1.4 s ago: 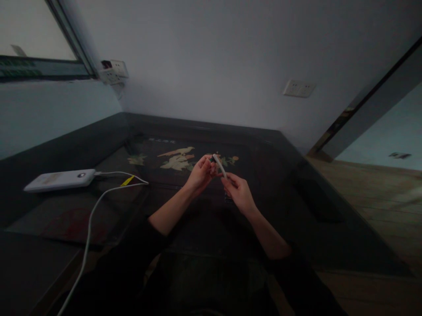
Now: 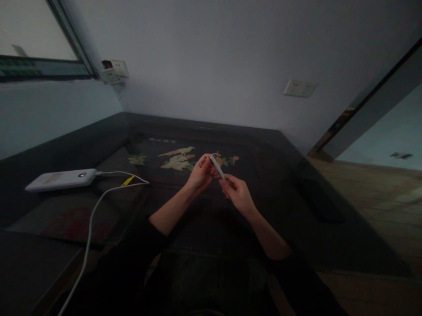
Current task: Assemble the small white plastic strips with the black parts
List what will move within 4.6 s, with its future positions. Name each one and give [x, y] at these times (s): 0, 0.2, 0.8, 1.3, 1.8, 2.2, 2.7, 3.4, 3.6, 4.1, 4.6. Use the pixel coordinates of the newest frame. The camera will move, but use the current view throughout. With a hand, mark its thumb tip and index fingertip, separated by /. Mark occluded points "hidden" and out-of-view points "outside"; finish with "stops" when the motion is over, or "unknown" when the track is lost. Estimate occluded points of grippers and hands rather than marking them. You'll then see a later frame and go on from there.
white plastic strip-like brush: [220, 171] [223, 170] [219, 171] [226, 168] [220, 171] [225, 169] [220, 170] [224, 168] [226, 167] [233, 168] [228, 181]
left hand: [211, 158]/[215, 158] [210, 159]/[215, 158] [211, 157]/[216, 157] [210, 159]/[216, 160] [210, 159]/[215, 158] [209, 159]/[215, 160] [210, 159]/[215, 159] [209, 160]/[215, 162] [211, 158]/[216, 160] [199, 148]/[213, 157] [204, 152]/[218, 168]
right hand: [220, 181]/[215, 178] [222, 178]/[217, 177] [219, 181]/[214, 179] [225, 176]/[221, 175] [220, 181]/[214, 179] [223, 177]/[219, 176] [220, 180]/[216, 178] [223, 177]/[220, 176] [226, 176]/[222, 175] [233, 172]/[231, 171] [228, 176]/[227, 168]

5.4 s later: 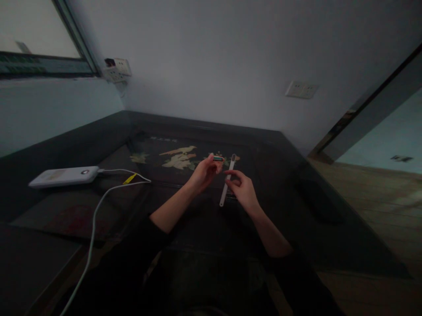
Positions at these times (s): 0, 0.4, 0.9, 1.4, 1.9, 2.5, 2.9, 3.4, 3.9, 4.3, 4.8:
white plastic strip-like brush: [227, 183] [224, 192] [218, 198] [219, 207] [220, 209] [224, 202] stops
small black part: [218, 159] [222, 165] hidden hidden hidden hidden [231, 174] [231, 177] [230, 179] stops
left hand: [212, 152]/[222, 163] [223, 161]/[225, 168] [227, 167]/[225, 173] [231, 175]/[227, 181] [231, 177]/[226, 183] [228, 166]/[227, 172] [231, 172]/[232, 176] [233, 183]/[232, 181] [231, 178]/[229, 180] [232, 181]/[228, 181] [231, 182]/[230, 183]
right hand: [226, 180]/[224, 174] [222, 184]/[221, 183] [216, 195]/[214, 193] [217, 199]/[215, 198] [218, 199]/[215, 199] [220, 190]/[221, 195] [244, 173]/[242, 175] [233, 185]/[227, 178] [233, 182]/[233, 180] stops

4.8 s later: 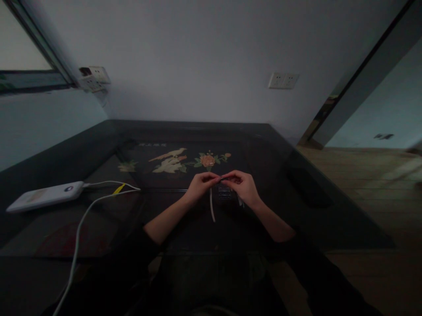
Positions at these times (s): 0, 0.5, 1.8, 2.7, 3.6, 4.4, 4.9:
small black part: [220, 180] [220, 180] [222, 180] [222, 187] stops
left hand: [221, 180]/[221, 181] [221, 180]/[219, 181] [221, 180]/[218, 181] [220, 199]/[219, 198] [221, 201]/[220, 201] stops
right hand: [221, 182]/[222, 179] [222, 182]/[222, 179] [230, 173]/[228, 176] [226, 192]/[225, 190] [225, 192]/[224, 191] [225, 192]/[223, 189] [224, 192]/[224, 192]

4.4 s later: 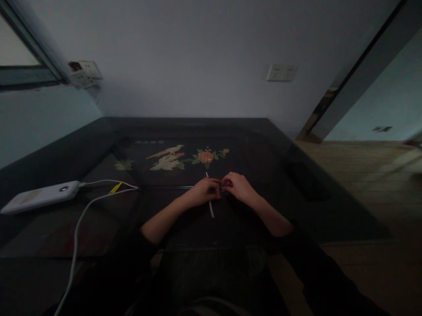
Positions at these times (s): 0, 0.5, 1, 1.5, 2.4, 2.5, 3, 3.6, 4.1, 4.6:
left hand: [220, 198]/[219, 198] [220, 198]/[219, 198] [219, 199]/[219, 198] [222, 185]/[220, 185] [224, 187]/[222, 189] stops
right hand: [223, 188]/[222, 185] [223, 188]/[223, 188] [227, 180]/[227, 181] [229, 177]/[229, 178] [228, 177]/[229, 178] [227, 177]/[228, 178] [226, 178]/[227, 180] stops

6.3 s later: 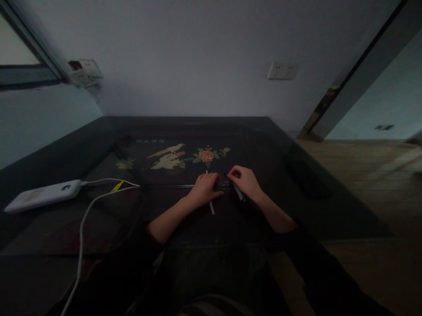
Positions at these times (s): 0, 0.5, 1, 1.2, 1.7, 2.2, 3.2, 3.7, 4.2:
small black part: [225, 177] [223, 173] [222, 173] [222, 173] [220, 178] [222, 173] [222, 173] [238, 160] [243, 155]
left hand: [222, 193]/[221, 182] [223, 184]/[223, 170] [222, 182]/[223, 169] [221, 182]/[223, 170] [219, 181]/[219, 178] [220, 175]/[218, 171] [222, 175]/[220, 167] [233, 189]/[231, 191] [244, 184]/[236, 181]
right hand: [228, 175]/[229, 177] [223, 173]/[226, 175] [223, 173]/[226, 176] [223, 173]/[226, 176] [220, 179]/[222, 180] [227, 173]/[220, 175] [226, 173]/[219, 172] [240, 158]/[235, 159] [245, 154]/[241, 156]

